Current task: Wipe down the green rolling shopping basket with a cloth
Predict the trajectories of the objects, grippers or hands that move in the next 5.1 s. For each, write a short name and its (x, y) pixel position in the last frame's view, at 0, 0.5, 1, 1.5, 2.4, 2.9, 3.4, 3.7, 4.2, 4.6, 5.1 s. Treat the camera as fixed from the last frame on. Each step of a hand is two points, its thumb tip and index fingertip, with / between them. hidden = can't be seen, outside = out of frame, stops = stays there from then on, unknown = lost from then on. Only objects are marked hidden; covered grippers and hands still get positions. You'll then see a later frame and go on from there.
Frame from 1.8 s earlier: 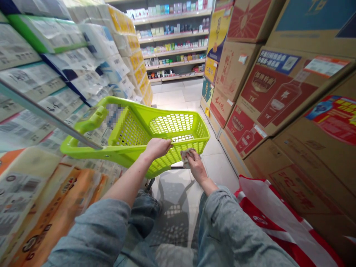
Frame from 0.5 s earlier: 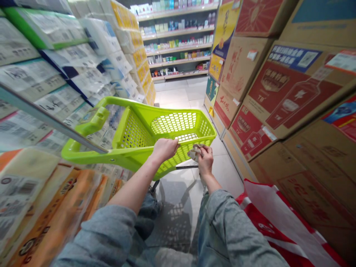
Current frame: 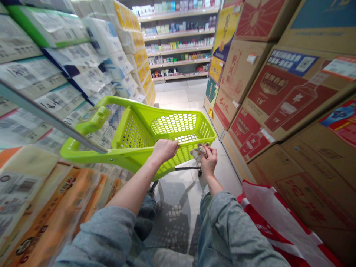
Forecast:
grey cleaning cloth: (198, 153) (199, 154) (202, 154) (203, 155) (198, 154) (194, 155) (194, 153) (196, 153) (192, 156) (187, 159) (187, 157)
left hand: (179, 146)/(174, 147) (179, 147)/(174, 149) (180, 148)/(175, 149) (181, 147)/(175, 149) (182, 149)/(179, 149) (172, 150)/(168, 151) (178, 148)/(173, 148) (180, 147)/(175, 147) stops
right hand: (202, 151)/(201, 145) (204, 153)/(200, 147) (208, 153)/(205, 145) (209, 154)/(207, 147) (202, 154)/(197, 147) (198, 155)/(195, 147) (197, 152)/(195, 144) (199, 152)/(196, 144) (195, 155)/(192, 146) (192, 159)/(187, 151) (189, 162)/(184, 151)

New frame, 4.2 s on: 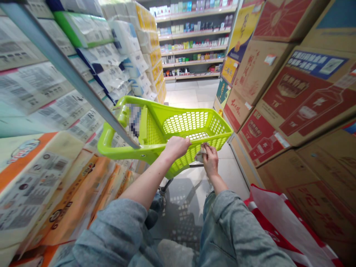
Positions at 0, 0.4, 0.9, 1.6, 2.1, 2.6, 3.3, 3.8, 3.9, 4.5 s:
grey cleaning cloth: (201, 154) (196, 156) (196, 154) (195, 156) (191, 159) (188, 160) (188, 162) (193, 156) (187, 159) (200, 156)
right hand: (204, 152)/(202, 144) (200, 156)/(197, 148) (197, 159)/(193, 148) (199, 158)/(195, 149) (194, 159)/(190, 152) (191, 160)/(186, 154) (191, 162)/(186, 158) (194, 159)/(193, 151) (186, 161)/(186, 151) (203, 157)/(200, 154)

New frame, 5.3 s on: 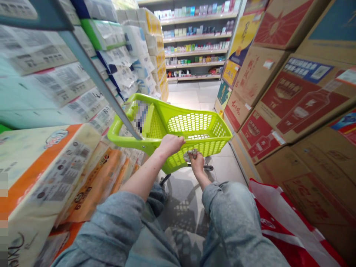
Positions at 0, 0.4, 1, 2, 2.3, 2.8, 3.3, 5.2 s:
grey cleaning cloth: (191, 155) (190, 159) (188, 164) (204, 159) (219, 156) (202, 155) (219, 151) (194, 158)

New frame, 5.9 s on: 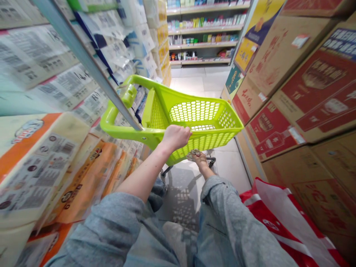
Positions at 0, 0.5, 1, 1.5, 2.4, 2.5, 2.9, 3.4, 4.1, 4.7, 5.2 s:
grey cleaning cloth: (194, 156) (191, 153) (191, 154) (188, 153) (190, 156) (188, 155) (184, 151) (187, 148) (207, 131) (183, 134) (191, 131)
left hand: (191, 133)/(184, 135) (191, 133)/(184, 135) (191, 133)/(184, 134) (190, 135)/(187, 131) (179, 136)/(177, 134) (179, 136)/(178, 134) (177, 137)/(180, 127) (176, 135)/(178, 127) (175, 137)/(178, 129) (166, 146)/(175, 134) (144, 137)/(142, 128)
right hand: (189, 153)/(193, 152) (190, 152)/(190, 149) (189, 153)/(191, 149) (187, 156)/(182, 151) (189, 158)/(187, 153) (188, 157)/(185, 150) (185, 153)/(182, 147) (188, 150)/(184, 144) (206, 134)/(203, 127) (182, 136)/(179, 130) (191, 131)/(189, 128)

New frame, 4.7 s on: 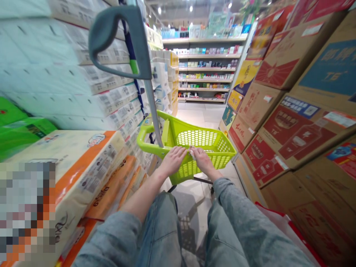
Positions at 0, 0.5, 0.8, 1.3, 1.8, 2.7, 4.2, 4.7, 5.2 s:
green rolling shopping basket: (186, 145) (186, 146) (187, 144) (187, 145) (186, 144) (187, 144) (179, 144) stops
grey cleaning cloth: (192, 152) (198, 151) (195, 149) (194, 150) (187, 149) (202, 149) (193, 169) (193, 170) (189, 171)
left hand: (180, 159)/(187, 151) (168, 150)/(167, 144) (172, 151)/(170, 146) (171, 155)/(167, 141) (170, 156)/(166, 140) (184, 175)/(190, 166) (183, 169)/(185, 159) stops
right hand: (192, 153)/(189, 149) (198, 151)/(196, 149) (195, 150)/(193, 148) (193, 151)/(190, 147) (188, 150)/(185, 146) (203, 150)/(201, 146) (193, 167)/(192, 167) (191, 169)/(190, 167) (188, 168)/(190, 170)

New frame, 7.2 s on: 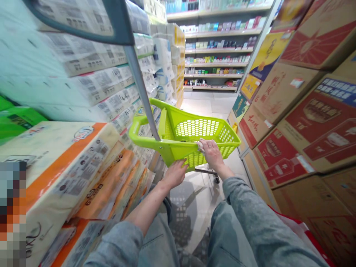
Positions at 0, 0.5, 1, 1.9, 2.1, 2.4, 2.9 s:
green rolling shopping basket: (185, 138) (186, 138) (183, 142) (193, 149) (194, 148) (197, 145) (197, 140)
grey cleaning cloth: (201, 146) (205, 145) (171, 146) (198, 156) (194, 161) (188, 169) (195, 163)
left hand: (183, 172)/(188, 165) (156, 141)/(157, 135) (156, 147)/(159, 142) (182, 159)/(177, 155) (183, 157)/(178, 154) (187, 156)/(181, 153) (192, 154)/(187, 152)
right hand: (200, 147)/(199, 140) (206, 145)/(204, 138) (173, 149)/(168, 138) (188, 165)/(203, 150) unknown

